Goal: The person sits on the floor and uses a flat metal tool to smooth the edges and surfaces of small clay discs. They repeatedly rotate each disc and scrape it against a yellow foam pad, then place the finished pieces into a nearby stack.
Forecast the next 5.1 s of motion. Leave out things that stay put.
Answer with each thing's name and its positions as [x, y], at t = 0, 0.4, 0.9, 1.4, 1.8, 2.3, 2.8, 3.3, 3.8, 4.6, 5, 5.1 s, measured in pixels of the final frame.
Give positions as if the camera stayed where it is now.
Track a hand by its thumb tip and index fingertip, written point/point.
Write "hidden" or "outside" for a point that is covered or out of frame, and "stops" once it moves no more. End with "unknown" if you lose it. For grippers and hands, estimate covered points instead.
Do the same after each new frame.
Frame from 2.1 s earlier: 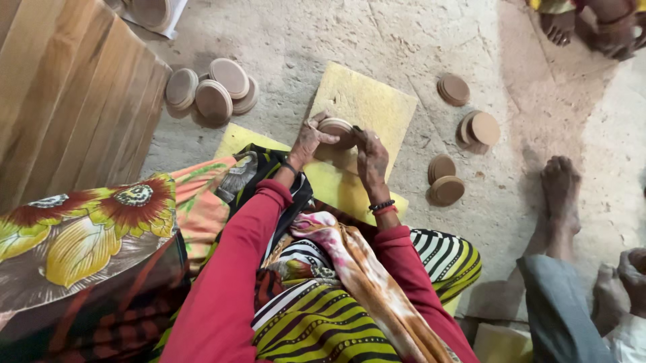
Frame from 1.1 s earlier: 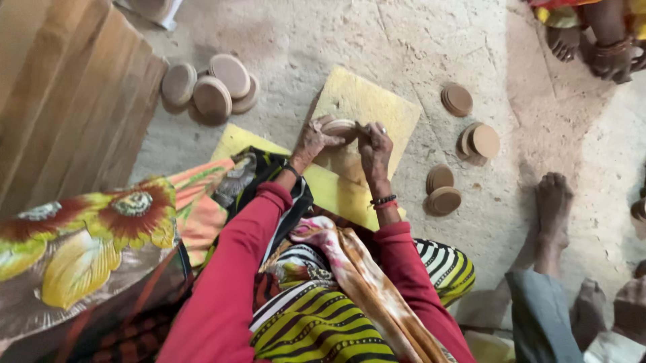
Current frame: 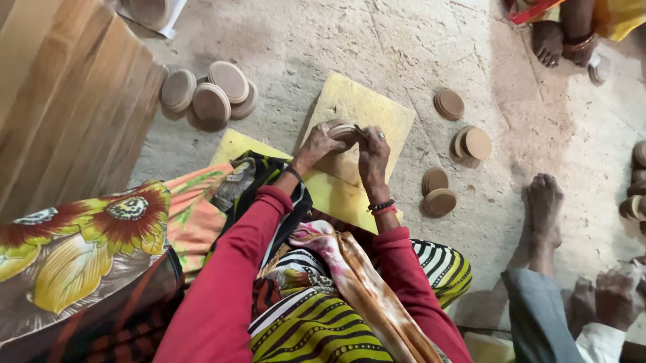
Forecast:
small stack of brown discs: [342, 135] [327, 137] [330, 135] [328, 135] [334, 135] [327, 138] [329, 138] [340, 137] [333, 136] [328, 136] [339, 136] [338, 137]
flat grey smoothing tool: [359, 131] [351, 128] [340, 125] [349, 132] [348, 135] [346, 139] [344, 134] [353, 134] [349, 132] [349, 132] [355, 155] [355, 136]
left hand: [346, 146]/[349, 127] [335, 139]/[339, 128] [331, 134]/[345, 123] [338, 137]/[337, 124] [332, 123]/[336, 114] [336, 145]/[336, 131] [335, 142]/[337, 129] [337, 146]/[341, 137] [337, 143]/[339, 132] [332, 142]/[331, 125] [345, 146]/[338, 122] [345, 146]/[342, 125]
right hand: [358, 133]/[359, 133] [344, 130]/[343, 128] [345, 124]/[342, 121] [345, 131]/[346, 133] [345, 133]/[344, 133] [353, 147]/[352, 144] [345, 136]/[341, 132] [357, 135]/[361, 139] [351, 134]/[350, 131] [344, 131]/[348, 134] [353, 138]/[352, 134] [353, 136]/[353, 136]

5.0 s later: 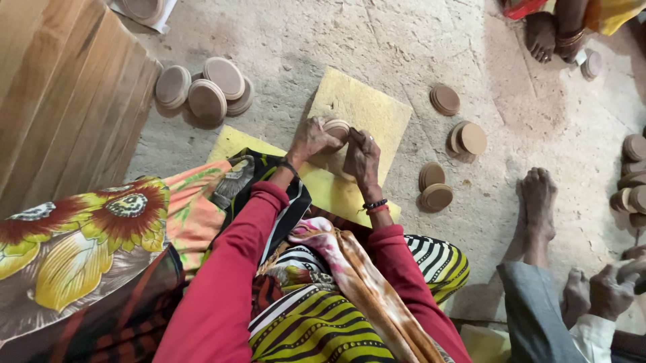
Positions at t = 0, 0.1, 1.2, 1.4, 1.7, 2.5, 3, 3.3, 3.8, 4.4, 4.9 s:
small stack of brown discs: [335, 133] [334, 133] [336, 132] [332, 134] [331, 138] [329, 124] [323, 139] [327, 146] [330, 141] [332, 147] [324, 160]
flat grey smoothing tool: [351, 151] [351, 132] [354, 147] [350, 130] [356, 140] [370, 162] [359, 156] [354, 165] [355, 162] [360, 152] [348, 148]
left hand: [342, 143]/[335, 119] [341, 143]/[338, 122] [345, 141]/[343, 125] [338, 144]/[338, 125] [328, 131]/[336, 122] [329, 118]/[325, 97] [327, 125]/[325, 113] [330, 128]/[330, 120] [338, 129]/[335, 114] [344, 143]/[349, 128] [343, 157]/[351, 142]
right hand: [350, 134]/[349, 131] [349, 132]/[350, 132] [353, 136]/[350, 127] [351, 133]/[352, 131] [341, 131]/[340, 126] [371, 146]/[371, 145] [355, 142]/[360, 136] [351, 149]/[357, 146] [350, 148]/[358, 149] [355, 145]/[359, 143] [349, 150]/[352, 149]

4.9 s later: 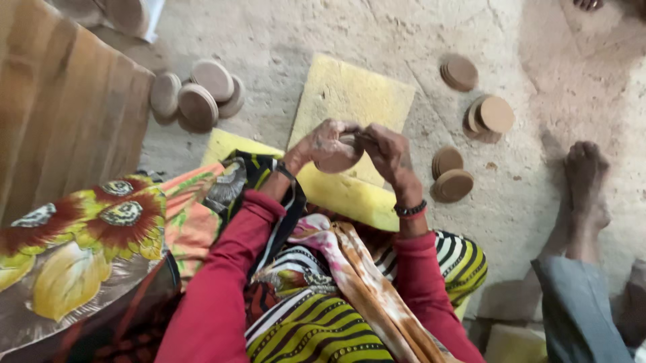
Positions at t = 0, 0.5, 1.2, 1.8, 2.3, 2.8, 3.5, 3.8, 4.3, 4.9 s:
small stack of brown discs: [339, 151] [337, 117] [343, 131] [350, 135] [355, 129] [352, 126] [355, 131] [353, 130] [358, 133] [353, 126]
flat grey smoothing tool: [360, 137] [374, 153] [364, 146] [371, 133] [375, 143] hidden hidden hidden [375, 137] [373, 130]
left hand: [359, 146]/[366, 129] [330, 101]/[332, 90] [338, 117]/[339, 104] [346, 129]/[348, 106] [351, 124]/[351, 99] [345, 114]/[335, 99] [352, 116]/[350, 102] [350, 118]/[350, 107] [351, 123]/[351, 112] [350, 111]/[350, 105]
right hand: [362, 139]/[365, 137] [372, 140]/[377, 140] [361, 138]/[369, 139] [363, 130]/[371, 130] [370, 135]/[379, 138] [365, 121]/[372, 122] [368, 123]/[375, 122] [365, 119]/[371, 118] [372, 133]/[378, 135] [365, 119]/[374, 116]

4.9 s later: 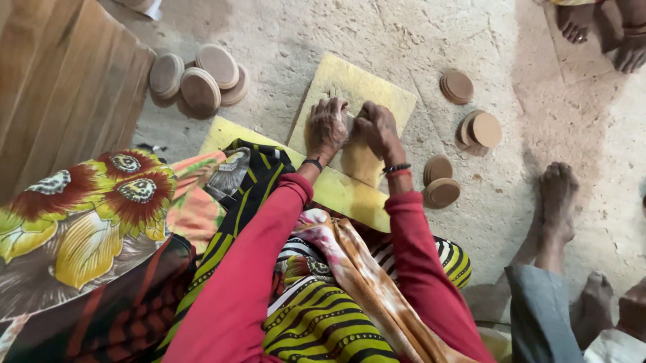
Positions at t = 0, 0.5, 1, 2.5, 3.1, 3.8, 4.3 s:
small stack of brown discs: [346, 126] [349, 131] [352, 134] [348, 141] [352, 141] [361, 140] [359, 132]
flat grey smoothing tool: [365, 132] [364, 126] hidden hidden hidden [377, 142] hidden
left hand: [344, 110]/[345, 105] [344, 119]/[344, 107] [347, 118]/[348, 108] [342, 123]/[344, 111] [346, 123]/[347, 111] [352, 123]/[355, 113] [356, 121]/[356, 107]
right hand: [358, 120]/[367, 117] [361, 125]/[368, 128] [367, 128]/[373, 130] [360, 136]/[365, 139] [366, 142]/[373, 143] [374, 137]/[384, 144] [367, 124]/[376, 122]

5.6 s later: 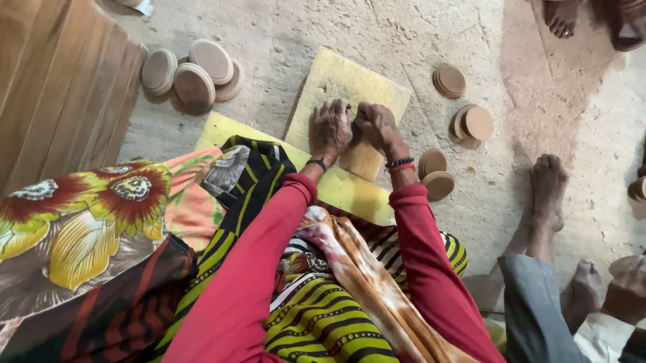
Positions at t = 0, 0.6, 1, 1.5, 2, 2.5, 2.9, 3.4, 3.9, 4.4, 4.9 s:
flat grey smoothing tool: hidden hidden [370, 133] [361, 161] [370, 138] [372, 132] [360, 159] [368, 155] [366, 158] [369, 162] hidden
left hand: [346, 118]/[347, 109] [347, 123]/[347, 111] [349, 118]/[348, 100] [350, 116]/[350, 111] [350, 125]/[350, 109] [348, 115]/[347, 94] [349, 114]/[346, 103] [350, 115]/[347, 105] [350, 120]/[347, 107] [350, 127]/[347, 115] [349, 129]/[348, 119]
right hand: [360, 120]/[366, 120] [361, 124]/[369, 124] [365, 130]/[374, 133] [369, 143]/[372, 147] [365, 133]/[372, 139] [367, 128]/[371, 131] [366, 138]/[372, 143] [371, 134]/[377, 137] [367, 141]/[372, 147] [368, 148]/[374, 152] [363, 131]/[372, 132]

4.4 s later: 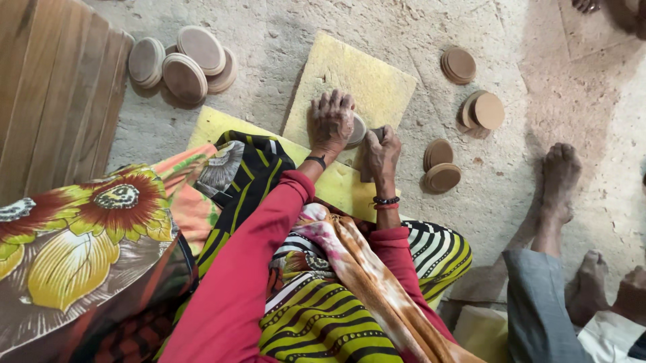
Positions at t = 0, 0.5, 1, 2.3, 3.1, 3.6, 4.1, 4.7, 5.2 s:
small stack of brown discs: [354, 128] [352, 127] [348, 125] [354, 127] [355, 126] [356, 113] [356, 118] [350, 118] [356, 119]
flat grey smoothing tool: [371, 147] hidden hidden [374, 128] [379, 128] [383, 127] [380, 124] [354, 120] [369, 104]
left hand: [351, 111]/[349, 99] [351, 113]/[350, 103] [348, 103]/[351, 96] [352, 105]/[350, 92] [356, 111]/[355, 97] [366, 125]/[351, 89] [360, 130]/[349, 104] [353, 129]/[356, 113] [341, 129]/[358, 112]
right hand: [370, 133]/[377, 137] [366, 115]/[375, 116] [362, 118]/[368, 121] [370, 118]/[375, 120] [372, 102]/[373, 106] [377, 108]/[386, 107] [374, 123]/[380, 121] [375, 132]/[365, 100] [375, 120]/[369, 89]

